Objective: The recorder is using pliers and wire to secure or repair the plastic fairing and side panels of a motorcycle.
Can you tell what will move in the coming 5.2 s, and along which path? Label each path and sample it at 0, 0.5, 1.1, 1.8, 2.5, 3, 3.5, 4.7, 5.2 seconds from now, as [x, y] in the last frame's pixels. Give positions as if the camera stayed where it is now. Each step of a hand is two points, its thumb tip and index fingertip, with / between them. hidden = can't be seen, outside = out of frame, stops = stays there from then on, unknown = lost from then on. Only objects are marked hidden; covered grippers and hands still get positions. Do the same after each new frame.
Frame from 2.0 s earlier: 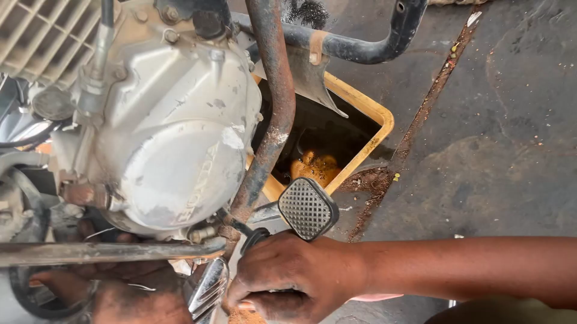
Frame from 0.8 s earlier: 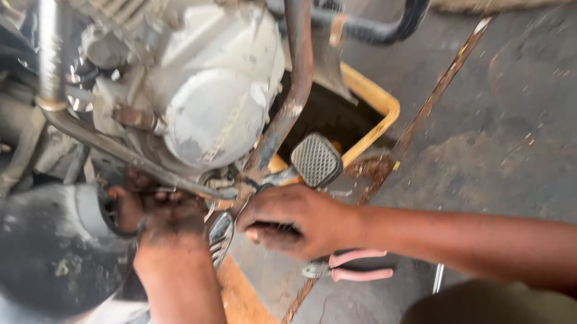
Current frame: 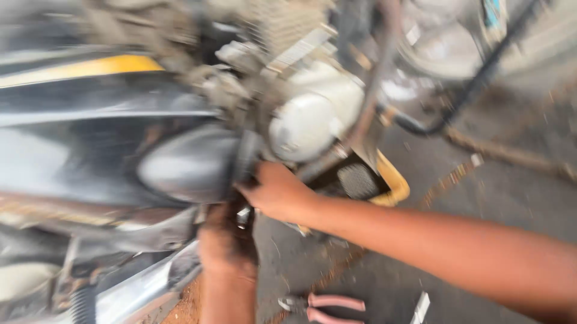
black motorcycle side panel: [99, 144] [70, 126] [45, 132] [23, 150] [37, 151] [20, 153] [35, 143] [13, 171] [14, 172]
left hand: [227, 201]/[233, 191] [170, 263]/[177, 260] [133, 237]/[141, 231] [128, 232]/[138, 221] [120, 235]/[134, 222] [121, 228]/[137, 217] [119, 230]/[138, 216] [119, 224]/[135, 213] [115, 226]/[131, 216]
right hand: [240, 185]/[248, 179] [201, 175]/[202, 181] [168, 180]/[168, 179] [161, 175]/[153, 180] [167, 164]/[169, 173] [154, 168]/[157, 180] [160, 156]/[165, 157] [133, 160]/[128, 175] [133, 161]/[126, 171]

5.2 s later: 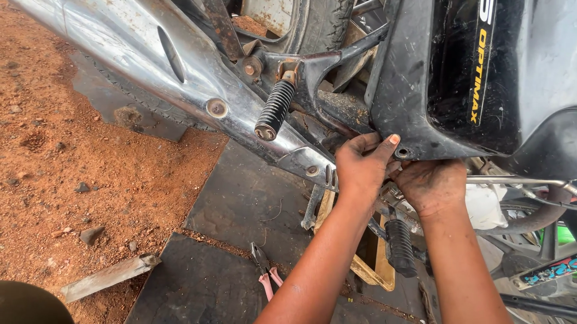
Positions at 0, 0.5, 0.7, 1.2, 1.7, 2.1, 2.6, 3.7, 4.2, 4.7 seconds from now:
black motorcycle side panel: [487, 79] [489, 85] [490, 91] [524, 90] [484, 67] [501, 50] [498, 104] [413, 145] [450, 173] [442, 158]
short thin metal wire: hidden hidden hidden hidden hidden hidden [408, 176] [392, 165] [436, 188] [420, 182]
left hand: [394, 136]/[392, 140] [398, 137]/[394, 139] [399, 136]/[394, 137] [405, 137]/[409, 166] [406, 156]/[405, 172] [416, 161]/[414, 163] [426, 169]/[414, 172] [365, 162]/[361, 160] unknown
right hand: [450, 135]/[420, 120] [450, 140]/[421, 127] [449, 140]/[423, 129] [448, 149]/[415, 136] [458, 159]/[440, 150] [448, 174]/[457, 169] [404, 201]/[422, 194] [435, 194]/[445, 193] [430, 189]/[446, 188] [411, 180]/[442, 176]

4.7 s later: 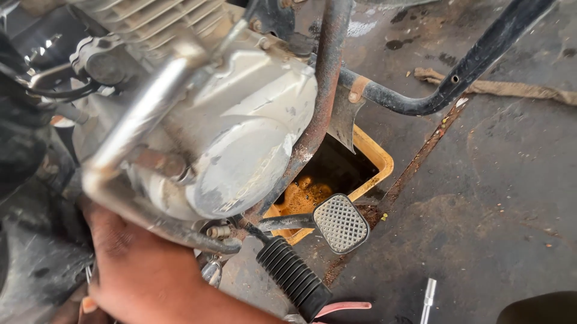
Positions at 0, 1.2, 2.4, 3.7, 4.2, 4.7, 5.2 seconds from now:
black motorcycle side panel: [32, 234] outside outside outside outside outside outside
short thin metal wire: [88, 274] hidden [86, 254] hidden hidden hidden hidden
right hand: [95, 271]/[101, 190] [84, 298]/[87, 224] [78, 228]/[92, 217] [110, 301]/[86, 270] [103, 285]/[90, 242] [87, 248]/[92, 268] [113, 272]/[119, 267]

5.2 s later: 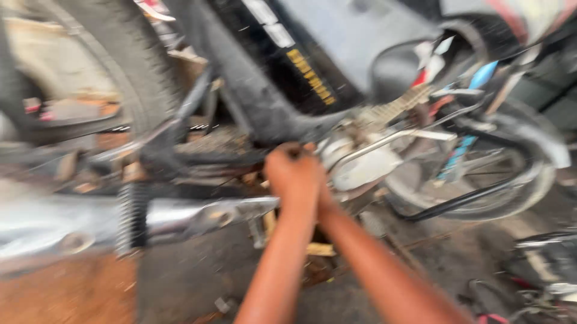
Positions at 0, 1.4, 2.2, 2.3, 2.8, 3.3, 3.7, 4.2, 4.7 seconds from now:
black motorcycle side panel: [316, 59] [258, 57] [258, 57] [258, 57] [225, 95] [236, 103] [213, 70] [242, 75] [288, 45]
left hand: [307, 143]/[305, 146] [323, 157]/[313, 135] [311, 159]/[304, 140] [312, 157]/[306, 141] [312, 157]/[308, 165] [323, 151]/[323, 146] [236, 179]/[225, 183] [255, 147]/[246, 161] [315, 142]/[320, 141]
right hand: [298, 161]/[284, 162] [365, 230]/[364, 216] [375, 234]/[373, 219] [377, 232]/[374, 217] [376, 221]/[374, 213] [362, 191]/[357, 181] [361, 193]/[357, 187] [359, 194]/[353, 189] [354, 198]/[349, 192]

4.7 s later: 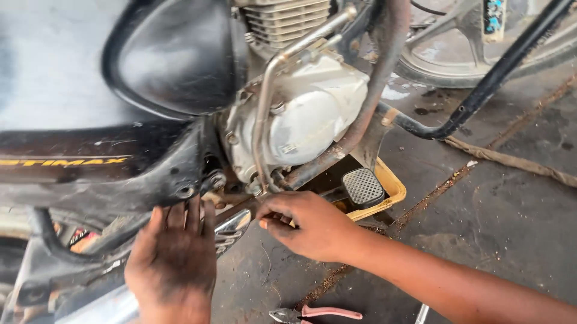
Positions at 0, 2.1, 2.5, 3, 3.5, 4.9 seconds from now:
black motorcycle side panel: [99, 95] [127, 84] [137, 91] [114, 93] [135, 45] [121, 137]
left hand: [151, 217]/[163, 206] [132, 272]/[146, 254] [93, 280]/[116, 267] [52, 282]/[125, 248] [33, 250]/[122, 211] [169, 254]/[164, 233]
right hand: [263, 229]/[261, 220] [179, 177]/[174, 184] [195, 159]/[185, 154] [227, 136]/[216, 130] [172, 154]/[172, 144] [195, 171]/[195, 170]

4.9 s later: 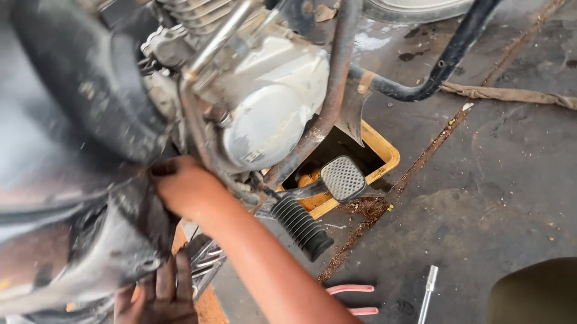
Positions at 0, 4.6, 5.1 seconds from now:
black motorcycle side panel: [68, 153] [149, 171] [68, 268]
pink-handled pliers: [347, 299] [231, 280] hidden
left hand: [141, 271]/[133, 249] [133, 259]/[143, 264] outside/[90, 303]
right hand: [153, 176]/[156, 174] [203, 234]/[206, 237] unknown

